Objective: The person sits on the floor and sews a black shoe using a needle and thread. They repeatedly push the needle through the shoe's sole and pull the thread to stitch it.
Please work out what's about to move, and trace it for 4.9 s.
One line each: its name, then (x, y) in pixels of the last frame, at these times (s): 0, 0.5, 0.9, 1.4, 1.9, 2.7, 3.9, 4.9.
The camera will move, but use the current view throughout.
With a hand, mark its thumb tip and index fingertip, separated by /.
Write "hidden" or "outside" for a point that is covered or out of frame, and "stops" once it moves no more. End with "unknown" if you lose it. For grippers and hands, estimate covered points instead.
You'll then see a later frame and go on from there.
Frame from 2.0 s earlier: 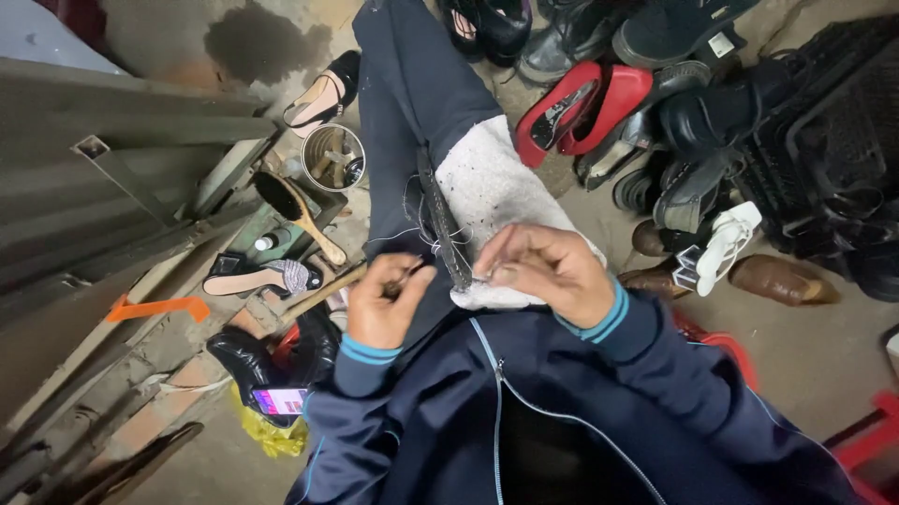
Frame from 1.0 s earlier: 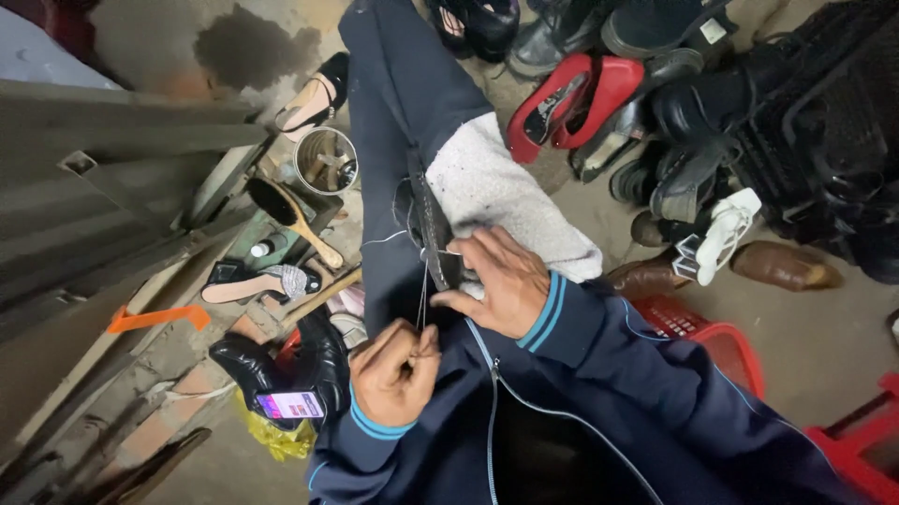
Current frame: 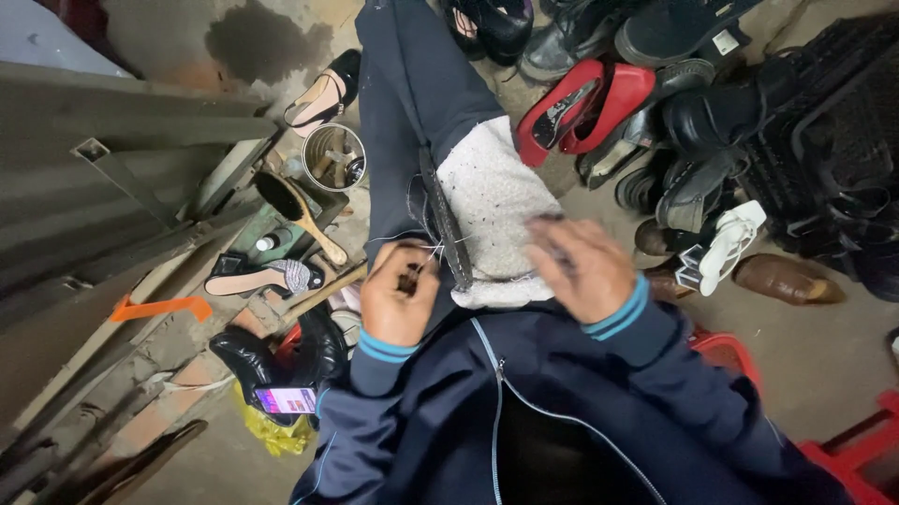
black sandal: (441, 220) (441, 220) (441, 220) (441, 220) (453, 221) (492, 203) (450, 214) (442, 232)
sewing awl needle: (412, 274) (303, 290) (420, 273) (435, 269) (455, 269) (519, 233) (459, 256) (438, 264)
white thread: (435, 247) (421, 246) (426, 256) (442, 249) (387, 262) (447, 210) (447, 210) (485, 258)
left hand: (427, 265)/(429, 262) (306, 290)/(304, 289) (438, 273)/(429, 260) (440, 273)/(453, 255) (456, 272)/(470, 249) (506, 267)/(521, 241) (423, 282)/(453, 268) (438, 269)/(441, 266)
right hand: (525, 254)/(529, 228) (565, 209)/(584, 227) (474, 259)/(474, 235) (473, 270)/(465, 225) (475, 275)/(520, 285) (537, 230)/(541, 238) (474, 270)/(493, 250) (481, 246)/(477, 221)

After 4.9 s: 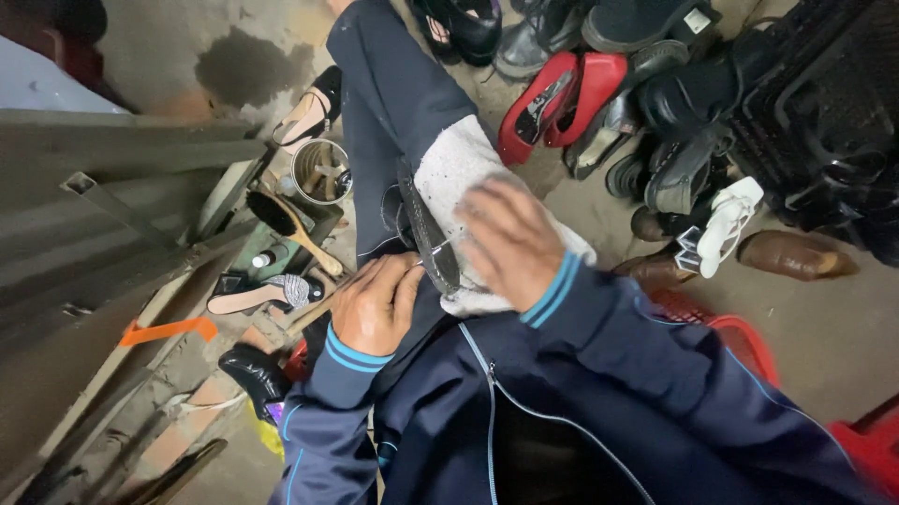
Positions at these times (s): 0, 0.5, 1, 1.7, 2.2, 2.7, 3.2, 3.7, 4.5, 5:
sewing awl needle: (420, 261) (416, 265) (401, 275) (376, 290) (415, 281) (416, 274) (414, 267) (316, 323) (418, 274) (432, 269)
white thread: (444, 245) (423, 265) (409, 253) (327, 268) (360, 279) (373, 271) (377, 275) (364, 279) (385, 275) (397, 272)
left hand: (420, 266)/(424, 263) (427, 269)/(427, 262) (429, 282)/(393, 282) (396, 285)/(390, 295) (422, 275)/(425, 294) (418, 265)/(411, 302) (428, 256)/(426, 258) (315, 339)/(322, 337) (423, 278)/(426, 268) (432, 272)/(442, 256)
right hand: (462, 240)/(456, 216) (459, 256)/(447, 245) (457, 252)/(436, 215) (485, 292)/(482, 300) (432, 290)/(452, 257) (441, 275)/(465, 274) (441, 282)/(457, 259) (523, 211)/(541, 220) (459, 277)/(481, 296) (449, 289)/(481, 274)

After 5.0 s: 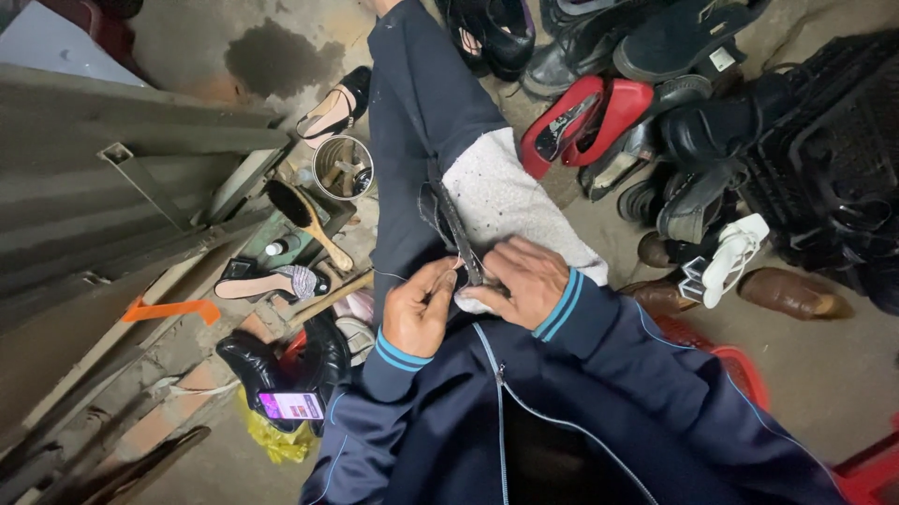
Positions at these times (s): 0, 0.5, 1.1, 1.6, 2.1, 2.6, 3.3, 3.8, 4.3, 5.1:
black sandal: (451, 229) (466, 222) (481, 211) (643, 216) (588, 267) (485, 265) (516, 242) (530, 253) (519, 277) (454, 242)
sewing awl needle: (449, 272) (460, 259) (399, 243) (390, 252) (391, 262) (479, 305) (564, 253) (572, 278) (547, 326) (461, 261)
white thread: (458, 264) (462, 274) (399, 472) outside outside outside outside hidden hidden hidden
left hand: (449, 276)/(460, 260) (463, 274)/(466, 251) (405, 271)/(402, 246) (399, 280)/(394, 257) (401, 288)/(390, 263) (450, 348)/(461, 316) (531, 289)/(551, 259) (530, 330)/(564, 278) (508, 371)/(545, 329) (423, 295)/(455, 260)
right hand: (466, 293)/(497, 282) (477, 260)/(500, 260) (516, 239)/(524, 261) (707, 311)/(656, 329) (653, 333)/(627, 358) (544, 296)/(542, 294) (579, 265)/(563, 232) (564, 296)/(576, 280) (547, 336)/(563, 304) (459, 289)/(486, 267)

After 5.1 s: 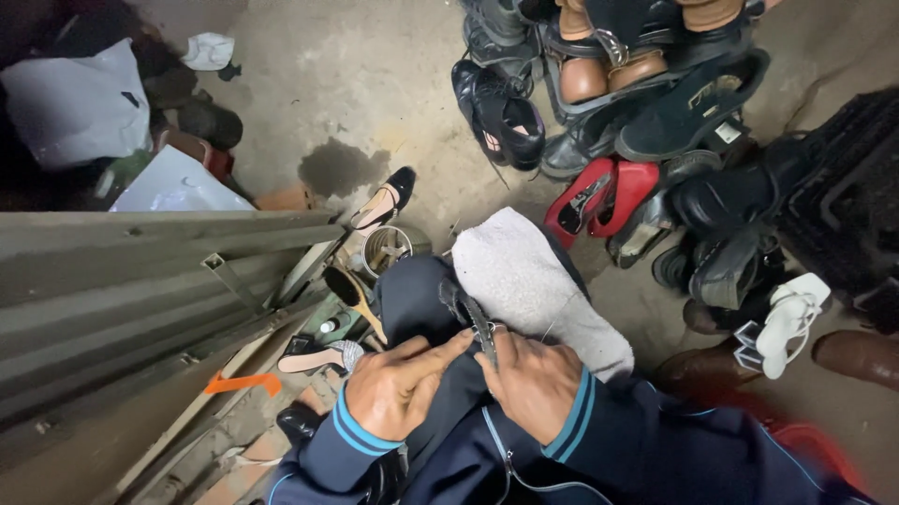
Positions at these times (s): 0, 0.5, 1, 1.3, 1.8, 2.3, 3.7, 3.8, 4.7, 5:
black sandal: (471, 314) (476, 306) (470, 330) (470, 330) (470, 330) (468, 335) (482, 319) (482, 316) (494, 309) (477, 322)
sewing awl needle: (471, 332) (479, 316) (457, 334) (456, 333) (453, 340) (436, 346) (470, 357) (481, 361) (481, 332) (376, 384)
white thread: hidden hidden (485, 326) (489, 338) (485, 352) (474, 344) (470, 343) (471, 349) (500, 308) (439, 342)
left hand: (438, 363)/(465, 332) (457, 341)/(480, 313) (444, 347)/(456, 327) (452, 338)/(458, 334) (451, 351)/(452, 341) (453, 357)/(424, 361) (476, 362)/(478, 375) (498, 373)/(487, 396) (493, 330)/(495, 330) (375, 390)/(378, 388)
right hand: (475, 357)/(500, 336) (484, 344)/(511, 337) (583, 287)/(587, 267) (500, 351)/(492, 345) (501, 343)/(483, 338) (495, 355)/(472, 312) (496, 354)/(509, 332) (500, 350)/(510, 333) (531, 314)/(546, 322) (489, 354)/(531, 346)

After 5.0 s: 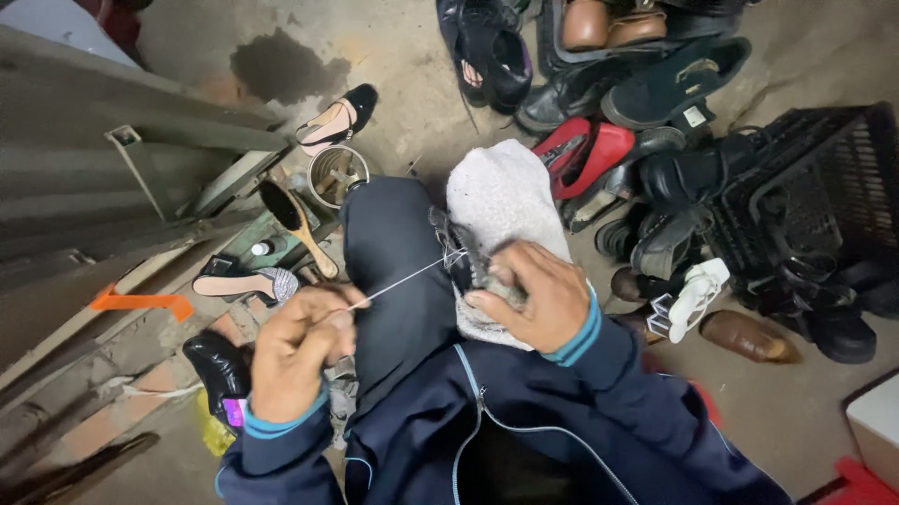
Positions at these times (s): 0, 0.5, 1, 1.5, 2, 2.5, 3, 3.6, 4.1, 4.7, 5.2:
black sandal: (462, 257) (456, 262) (467, 257) (473, 253) (496, 254) (498, 248) (496, 248) (459, 254) (457, 260) (453, 285) (453, 285)
sewing awl needle: (344, 310) (435, 281) (447, 282) (472, 283) (515, 254) (537, 242) (538, 243) (456, 256) (459, 264) (410, 281) (429, 277)
white thread: (417, 274) (476, 259) (389, 263) (402, 266) (442, 243) (442, 243) (442, 243) hidden hidden (454, 267) (474, 284)
left hand: (342, 317)/(347, 314) (454, 284)/(448, 250) (463, 272)/(467, 265) (478, 262)/(487, 256) (500, 293)/(515, 256) (508, 279)/(533, 254) (504, 277)/(534, 253) (405, 284)/(448, 267) (427, 283)/(459, 266) (394, 292)/(411, 288) (425, 281)/(429, 280)
right hand: (471, 291)/(515, 288) (511, 302)/(514, 254) (484, 299)/(497, 254) (497, 292)/(514, 287) (549, 267)/(559, 284) (546, 261)/(549, 268) (534, 267)/(548, 267) (463, 285)/(478, 266) (462, 291)/(478, 264) (567, 238)/(574, 224) (500, 324)/(485, 328)

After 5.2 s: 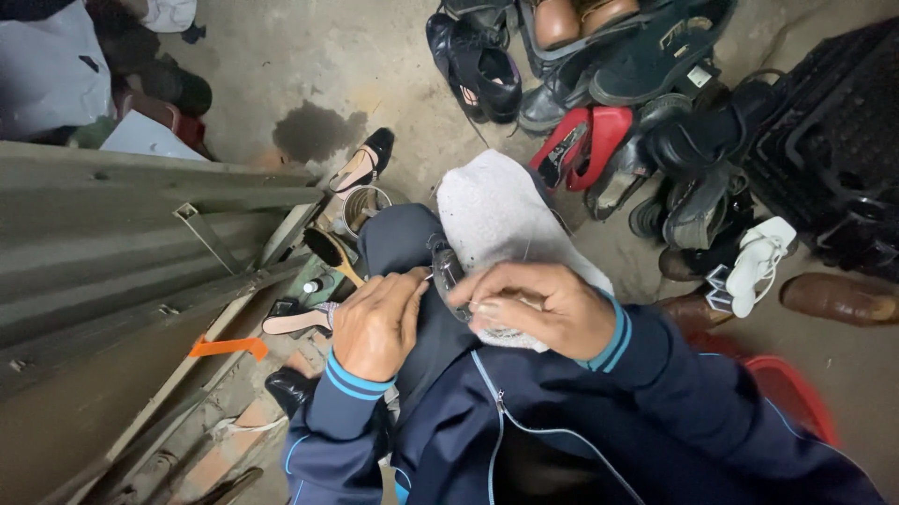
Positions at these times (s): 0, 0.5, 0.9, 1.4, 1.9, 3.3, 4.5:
black sandal: (449, 278) (448, 281) (445, 278) (436, 281) (451, 264) (459, 269) (470, 262)
sewing awl needle: (426, 278) (424, 283) (363, 312) (393, 309) (451, 283) (343, 333) (451, 285)
white thread: (451, 274) (445, 277) (409, 283) (426, 274) (442, 267) (401, 289) (388, 290)
left hand: (421, 281)/(427, 281) (433, 291)/(425, 283) (381, 322)/(346, 341) (409, 304)/(413, 319) (452, 293)/(457, 305) (348, 340)/(355, 352) (457, 276)/(462, 269)
right hand: (483, 306)/(470, 313) (467, 283)/(439, 259) (468, 272)/(455, 256) (479, 301)/(471, 243) (475, 286)/(460, 235) (562, 228)/(552, 227) (466, 305)/(510, 298)

